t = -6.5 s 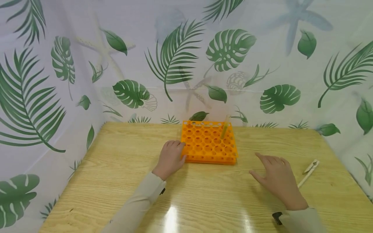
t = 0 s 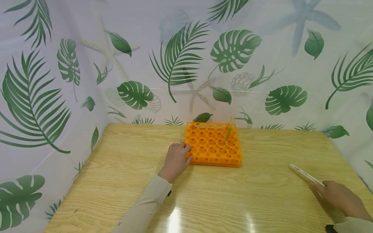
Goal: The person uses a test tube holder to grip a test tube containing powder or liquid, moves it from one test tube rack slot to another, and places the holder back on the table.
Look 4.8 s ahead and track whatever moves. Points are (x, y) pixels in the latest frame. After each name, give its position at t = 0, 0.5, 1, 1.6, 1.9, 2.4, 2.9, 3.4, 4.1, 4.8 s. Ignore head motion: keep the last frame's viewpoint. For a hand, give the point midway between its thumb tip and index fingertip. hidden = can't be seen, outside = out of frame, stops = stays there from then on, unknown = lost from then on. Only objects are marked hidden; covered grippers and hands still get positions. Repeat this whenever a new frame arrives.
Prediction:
wooden test tube holder: (309, 177) (307, 176) (308, 170) (304, 155) (300, 145) (296, 129) (290, 119) (280, 113) (264, 110) (253, 111)
right hand: (310, 180) (309, 177) (309, 172) (305, 161) (302, 155) (301, 142) (297, 132) (287, 126) (273, 122) (262, 121)

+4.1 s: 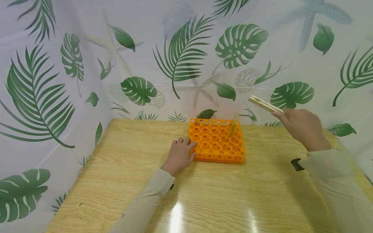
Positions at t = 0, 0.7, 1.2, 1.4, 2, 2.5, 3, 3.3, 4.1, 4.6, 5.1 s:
wooden test tube holder: (269, 107) (258, 108) (253, 108) (252, 109) (250, 112) (251, 113) (251, 115) (250, 117) (248, 118) stops
right hand: (278, 120) (267, 119) (264, 119) (263, 120) (262, 122) (262, 123) (262, 125) (260, 125) (256, 125) (257, 128) (257, 129)

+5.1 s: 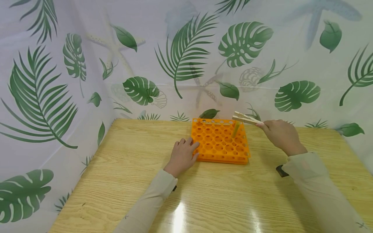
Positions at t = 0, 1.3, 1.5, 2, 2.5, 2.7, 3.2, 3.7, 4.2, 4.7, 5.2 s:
wooden test tube holder: (251, 120) (250, 123) (250, 124) (249, 124) (248, 125) (248, 126) (248, 127) (247, 128) (247, 129) stops
right hand: (261, 129) (259, 131) (258, 130) (257, 131) (258, 133) (259, 134) (258, 134) (258, 135) (257, 136) stops

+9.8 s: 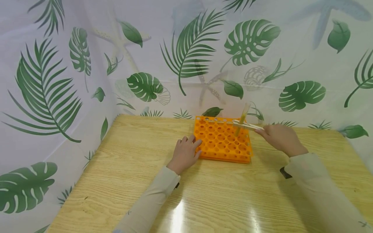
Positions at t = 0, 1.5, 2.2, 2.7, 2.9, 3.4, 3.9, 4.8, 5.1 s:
wooden test tube holder: (252, 126) (236, 122) (227, 121) (221, 119) (219, 118) (214, 116) (211, 114) stops
test tube with yellow contents: (242, 120) (225, 117) (217, 116) (210, 114) (209, 113) (204, 111) (200, 109) (198, 110) (199, 112)
right hand: (261, 134) (247, 129) (239, 128) (232, 125) (231, 125) (226, 122) (221, 120) stops

